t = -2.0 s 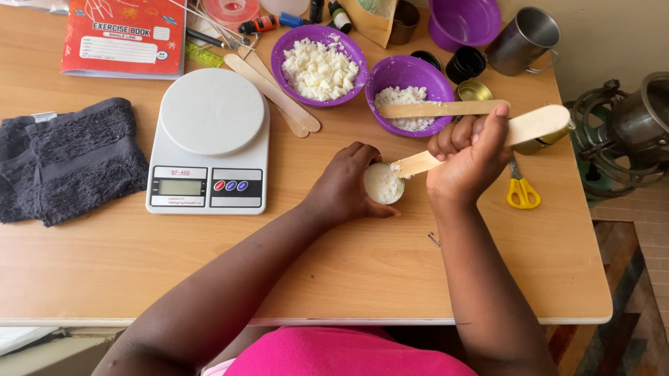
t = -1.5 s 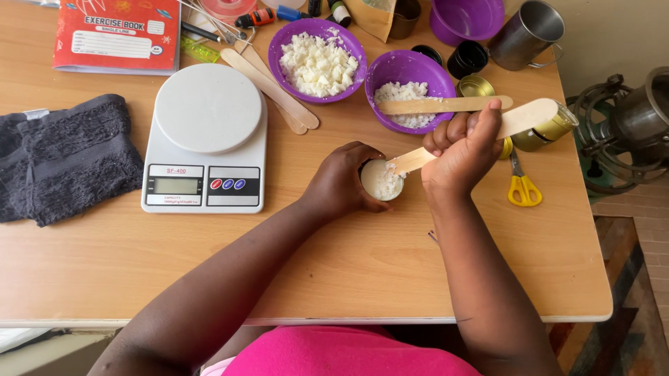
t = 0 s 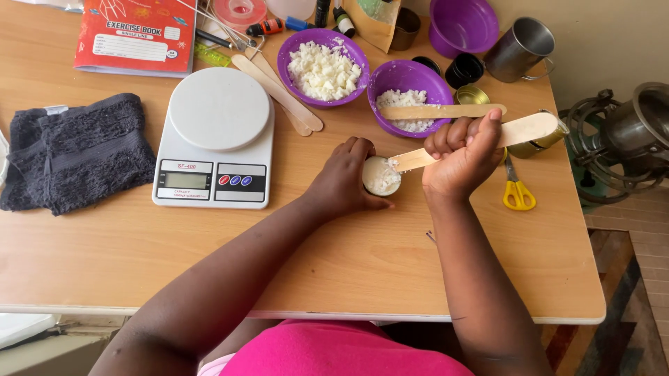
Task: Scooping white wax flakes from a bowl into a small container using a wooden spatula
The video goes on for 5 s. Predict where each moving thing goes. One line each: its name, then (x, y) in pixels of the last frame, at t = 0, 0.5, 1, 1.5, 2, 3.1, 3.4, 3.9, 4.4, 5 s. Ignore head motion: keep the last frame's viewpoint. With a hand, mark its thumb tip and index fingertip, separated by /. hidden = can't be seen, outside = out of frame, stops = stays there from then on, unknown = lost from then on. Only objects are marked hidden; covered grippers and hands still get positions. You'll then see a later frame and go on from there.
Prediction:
wide wooden spatula: (474, 142) (471, 147) (469, 137) (465, 132) (464, 134) (471, 136) (463, 135) (473, 137) (466, 136) (451, 135)
left hand: (387, 208)/(374, 155) (385, 200)/(383, 155) stops
right hand: (498, 111)/(474, 145) (488, 114)/(465, 153) (487, 103)/(463, 144) (490, 98)/(469, 132) (486, 104)/(465, 141) (494, 102)/(471, 136) (489, 99)/(470, 133) (503, 102)/(478, 137) (488, 101)/(472, 132) (471, 103)/(456, 132)

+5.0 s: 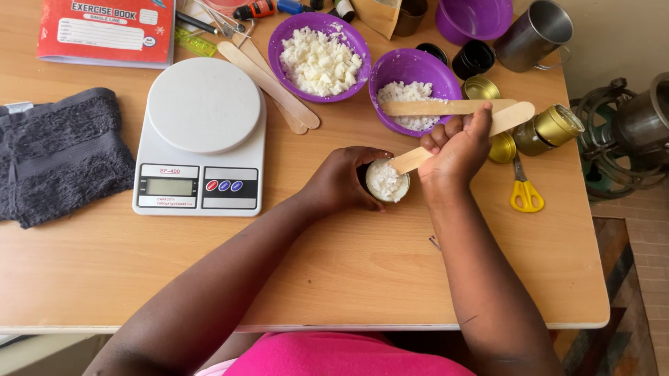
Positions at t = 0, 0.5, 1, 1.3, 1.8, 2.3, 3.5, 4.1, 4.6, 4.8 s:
small metal tin of white wax: (386, 180) (386, 181) (386, 180) (385, 180) (388, 181) (396, 174) (427, 69) (433, 76) stops
wide wooden spatula: (461, 138) (476, 147) (486, 139) (481, 134) (468, 137) (487, 130) (479, 130) (505, 123) (515, 120) (510, 119)
left hand: (386, 216)/(392, 159) (385, 215)/(389, 160) (387, 216)/(392, 160) (388, 215)/(393, 159) (388, 215)/(391, 159) (398, 207)/(398, 149) (410, 69)/(444, 52) (417, 73)/(454, 55) (404, 78)/(452, 57) (407, 79)/(449, 56)
right hand: (485, 103)/(467, 134) (507, 113)/(475, 150) (514, 101)/(484, 138) (506, 95)/(479, 133) (490, 107)/(464, 143) (511, 101)/(462, 131) (468, 123)/(462, 127) (497, 106)/(485, 112) (525, 103)/(502, 108) (512, 104)/(497, 106)

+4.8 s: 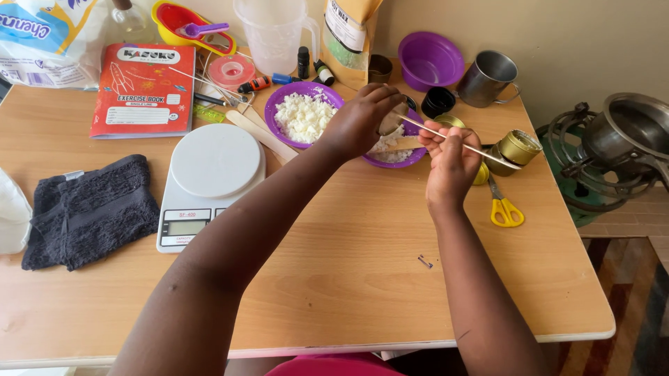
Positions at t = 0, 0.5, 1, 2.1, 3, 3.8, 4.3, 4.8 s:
small metal tin of white wax: (391, 117) (379, 108) (391, 117) (389, 111) (359, 204) (360, 210) stops
wide wooden spatula: (457, 141) (423, 152) (457, 143) (450, 139) (452, 144) (423, 165) stops
left hand: (374, 120)/(403, 100) (367, 119)/(389, 84) (383, 123)/(401, 96) (379, 116)/(406, 98) (359, 231)/(358, 183) (359, 234)/(360, 185) (366, 238)/(365, 190) (365, 242)/(365, 192)
right hand: (455, 129)/(445, 133) (411, 144)/(412, 148) (458, 130)/(446, 133) (461, 125)/(445, 134) (465, 122)/(444, 136) (449, 130)/(424, 156) (457, 134)/(432, 165) (452, 131)/(431, 161)

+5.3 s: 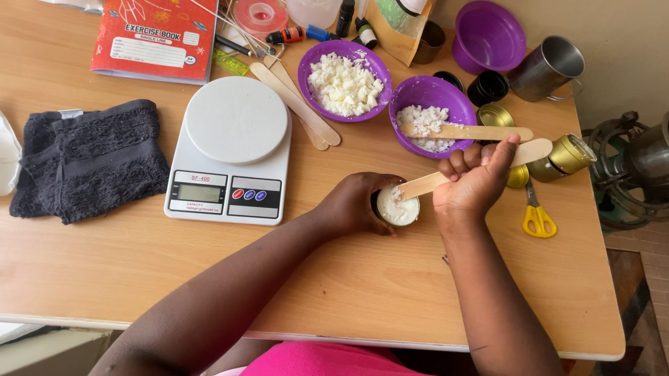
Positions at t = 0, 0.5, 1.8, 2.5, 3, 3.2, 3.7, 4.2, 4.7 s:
wide wooden spatula: (474, 169) (464, 168) (495, 181) (487, 171) (474, 166) (467, 162) (469, 163) (495, 184) (491, 186)
left hand: (398, 241)/(406, 185) (397, 243)/(406, 184) (399, 242)/(405, 184) (398, 242)/(407, 185) (397, 243)/(407, 185) (397, 242)/(404, 182) (391, 246)/(411, 181) (382, 248)/(405, 171) (391, 237)/(393, 185)
right hand: (518, 135)/(485, 164) (507, 134)/(478, 162) (530, 156)/(489, 181) (531, 140)/(491, 168) (519, 134)/(483, 160) (510, 130)/(477, 157) (516, 133)/(480, 163) (537, 154)/(495, 181) (529, 158)/(487, 188)

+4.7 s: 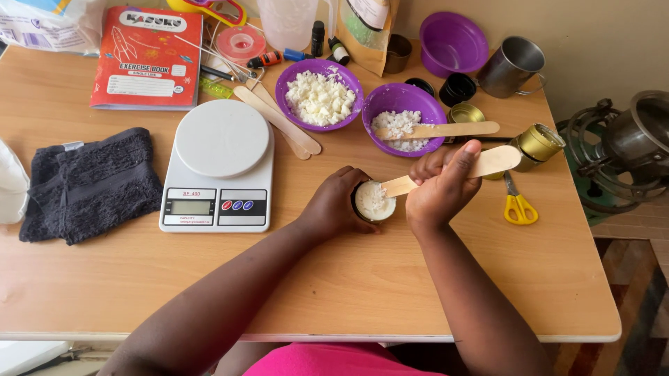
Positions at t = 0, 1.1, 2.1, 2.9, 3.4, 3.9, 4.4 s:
wide wooden spatula: (451, 172) (431, 156) (456, 168) (464, 168) (454, 169) (462, 166) (454, 160)
left hand: (373, 232)/(371, 184) (374, 236)/(375, 183) (371, 227)/(375, 171) (385, 220)/(375, 174) (382, 222)/(377, 175) stops
right hand: (478, 143)/(448, 174) (464, 122)/(443, 152) (485, 141)/(457, 172) (497, 142)/(464, 174) (485, 139)/(454, 172) (496, 137)/(464, 168) (488, 130)/(458, 161)

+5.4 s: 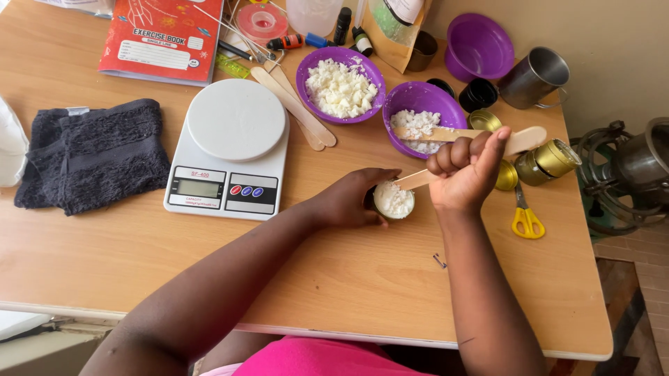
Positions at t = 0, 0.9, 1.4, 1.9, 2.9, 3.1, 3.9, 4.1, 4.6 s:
wide wooden spatula: (469, 160) (476, 169) (469, 160) (456, 157) (480, 177) (471, 183) (468, 178) (472, 180) (464, 179)
right hand: (509, 132)/(476, 162) (506, 142)/(474, 173) (505, 133)/(474, 163) (483, 136)/(458, 164) (513, 152)/(479, 180) (497, 157)/(462, 188) (492, 156)/(464, 186) (498, 157)/(467, 187) (485, 153)/(457, 187)

